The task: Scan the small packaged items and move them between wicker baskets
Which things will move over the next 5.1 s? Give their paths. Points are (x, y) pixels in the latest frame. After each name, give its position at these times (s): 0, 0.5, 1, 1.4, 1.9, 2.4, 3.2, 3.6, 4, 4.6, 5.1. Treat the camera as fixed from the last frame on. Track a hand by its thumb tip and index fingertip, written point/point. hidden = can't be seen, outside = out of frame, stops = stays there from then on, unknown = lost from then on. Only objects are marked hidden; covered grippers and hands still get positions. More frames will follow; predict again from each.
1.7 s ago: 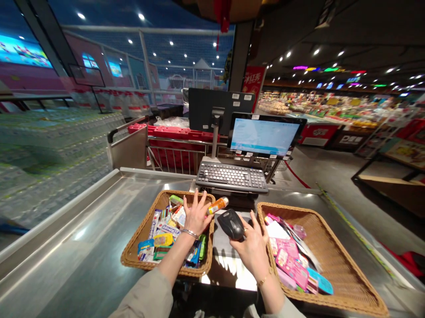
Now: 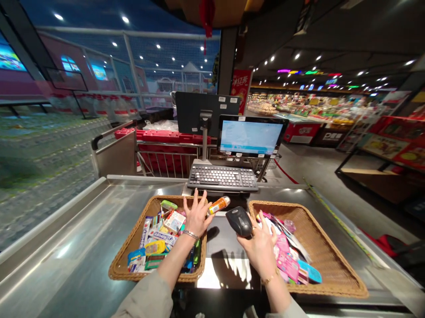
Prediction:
black handheld barcode scanner: (239, 222) (259, 224) (283, 229) (302, 233) (325, 243) (338, 248) (340, 250) (323, 240) (295, 229) (254, 217) (231, 216)
small orange tube: (218, 205) (234, 209) (250, 214) (261, 219) (276, 229) (288, 240) (290, 228) stops
left hand: (213, 214)/(213, 204) (228, 216)/(229, 206) (248, 221)/(248, 211) (262, 225)/(262, 216) (277, 235)/(276, 226) (290, 238)/(291, 233) (294, 231)/(294, 225) (286, 226)/(281, 214) (266, 222)/(259, 208) (223, 220)/(217, 205) (185, 226)/(181, 214)
right hand: (241, 234)/(238, 223) (259, 234)/(258, 225) (282, 237)/(282, 230) (300, 242)/(300, 237) (321, 250)/(323, 247) (333, 255)/(332, 255) (337, 258)/(336, 255) (320, 247)/(319, 245) (292, 235)/(293, 234) (252, 226)/(255, 223) (230, 224)/(232, 221)

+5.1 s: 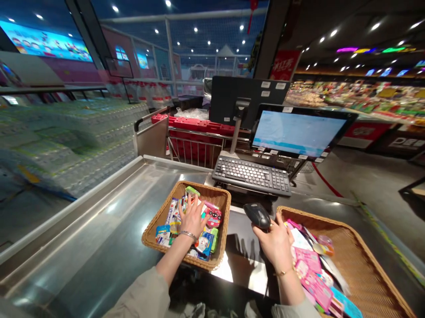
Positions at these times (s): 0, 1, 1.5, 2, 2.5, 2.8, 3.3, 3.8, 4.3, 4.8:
black handheld barcode scanner: (258, 216) (256, 220) (257, 221) (257, 221) (259, 222) (262, 222) (259, 224) (265, 226) (268, 228) (270, 228)
long white and blue toothbrush pack: hidden hidden hidden hidden hidden hidden (194, 220) (197, 218) (205, 210) (209, 209)
left hand: (207, 215)/(204, 202) (177, 219)/(182, 215) (177, 214)/(180, 215) (179, 213)/(182, 214) (186, 213)/(182, 214) (186, 222)/(185, 219) (191, 220)/(184, 216) (189, 222)/(191, 217) (200, 214)/(199, 212) (203, 207)/(204, 210)
right hand: (256, 225)/(257, 222) (254, 228)/(257, 225) (254, 229)/(257, 226) (255, 229)/(257, 228) (257, 231)/(259, 229) (259, 232)/(260, 229) (257, 233)/(259, 228) (262, 235)/(264, 234) (266, 238)/(269, 233) (267, 238)/(269, 235)

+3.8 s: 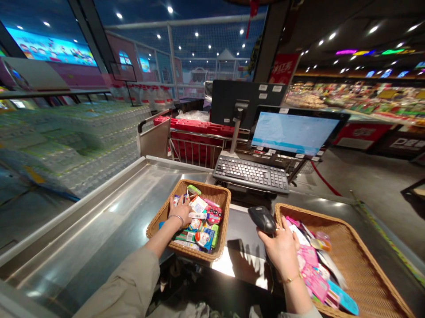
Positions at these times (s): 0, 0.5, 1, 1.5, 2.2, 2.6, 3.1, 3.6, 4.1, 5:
black handheld barcode scanner: (262, 220) (265, 222) (267, 222) (265, 222) (267, 220) (266, 217) (264, 217) (264, 218) (265, 218) (292, 227)
long white and blue toothbrush pack: (198, 215) (206, 206) (210, 205) (212, 208) (216, 201) (225, 192) (248, 195) (252, 194) (255, 195) (276, 200)
left hand: (191, 218)/(192, 214) (201, 210)/(200, 209) (204, 204)/(205, 207) (205, 212)/(206, 207) (205, 203)/(207, 201) (212, 196)/(215, 193) (234, 199)/(236, 194) (238, 200)/(239, 194) (241, 200)/(242, 195) (257, 201)/(258, 196)
right hand: (260, 228)/(262, 228) (263, 231)/(267, 227) (265, 231)/(267, 229) (263, 231)/(265, 227) (266, 230)/(267, 227) (265, 228)/(265, 220) (264, 229)/(261, 221) (265, 230)/(262, 220) (267, 231)/(263, 221) (289, 236)/(290, 227)

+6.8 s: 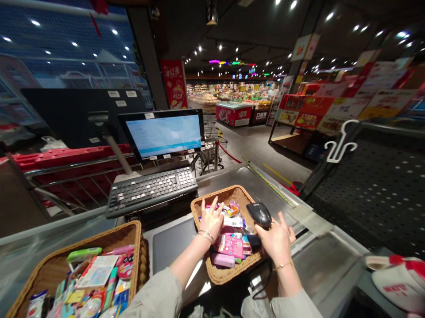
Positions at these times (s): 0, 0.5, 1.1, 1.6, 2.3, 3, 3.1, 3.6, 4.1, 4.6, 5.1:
black handheld barcode scanner: (259, 215) (260, 214) (233, 212) (190, 223) (163, 238) (161, 238) (161, 237) (161, 238) (158, 240) (164, 238) (166, 237)
long white and blue toothbrush pack: (232, 222) (235, 229) (242, 232) (247, 234) stops
small pink and cream packaged item: hidden hidden hidden hidden hidden hidden hidden (103, 270) (107, 268) (110, 268) (111, 267)
left hand: (223, 219)/(224, 221) (229, 222)/(235, 219) (207, 230)/(208, 220) (150, 249)/(150, 236) (70, 287)/(73, 271) (63, 276)/(72, 279) (57, 275)/(68, 276) (97, 274)/(106, 274) (100, 282)/(100, 266) (107, 280)/(107, 264) (105, 282)/(105, 270)
right hand: (255, 222)/(258, 221) (257, 222)/(258, 220) (231, 220)/(234, 219) (188, 235)/(191, 230) (160, 251)/(167, 243) (158, 249)/(163, 242) (158, 250)/(163, 242) (158, 250)/(164, 243) (155, 253)/(160, 248) (160, 251)/(166, 244) (163, 249)/(169, 243)

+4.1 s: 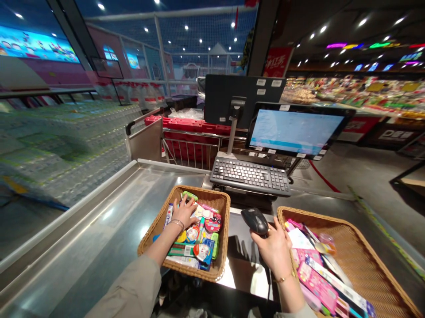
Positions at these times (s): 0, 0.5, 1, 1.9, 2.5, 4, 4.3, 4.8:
black handheld barcode scanner: (255, 222) (259, 222) (260, 222) (259, 224) (263, 226) (274, 233) (274, 232) (289, 237)
small pink and cream packaged item: (202, 212) (202, 213) (202, 212) (205, 208) (223, 204) (257, 208) (257, 208) (266, 210)
left hand: (197, 218)/(198, 207) (199, 219)/(201, 208) (198, 220)/(199, 211) (199, 212)/(203, 204) (218, 208)/(219, 199) (252, 212)/(252, 203) (253, 212)/(253, 202) (260, 214)/(261, 204)
right hand: (253, 231)/(253, 228) (256, 232)/(258, 229) (258, 232)/(260, 230) (257, 235)/(258, 231) (262, 237)/(263, 226) (276, 248)/(271, 240) (276, 248)/(271, 239) (288, 250)/(287, 239)

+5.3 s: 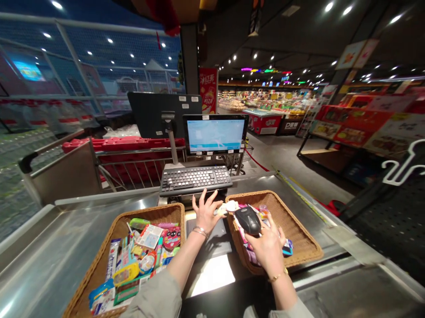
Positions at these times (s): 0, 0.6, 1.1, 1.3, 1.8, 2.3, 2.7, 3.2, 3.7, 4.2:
black handheld barcode scanner: (248, 221) (269, 221) (290, 226) (296, 227) (305, 230) (308, 230) (289, 222) (248, 214) (218, 217) (208, 220)
small pink and cream packaged item: (228, 208) (245, 215) (257, 221) (262, 226) (266, 235) (269, 250) stops
left hand: (224, 212)/(222, 203) (242, 222)/(240, 212) (255, 231)/(254, 221) (259, 233)/(260, 224) (263, 241)/(265, 233) (268, 249)/(269, 237) (261, 234)/(259, 225) (227, 228)/(227, 218) (185, 233)/(185, 223) (143, 245)/(142, 229)
right hand: (245, 229)/(248, 221) (266, 230)/(268, 228) (287, 234)/(288, 233) (293, 236)/(294, 231) (302, 238)/(302, 237) (303, 238)/(304, 238) (285, 229)/(286, 229) (246, 222)/(248, 221) (217, 226)/(219, 223) (207, 229)/(210, 227)

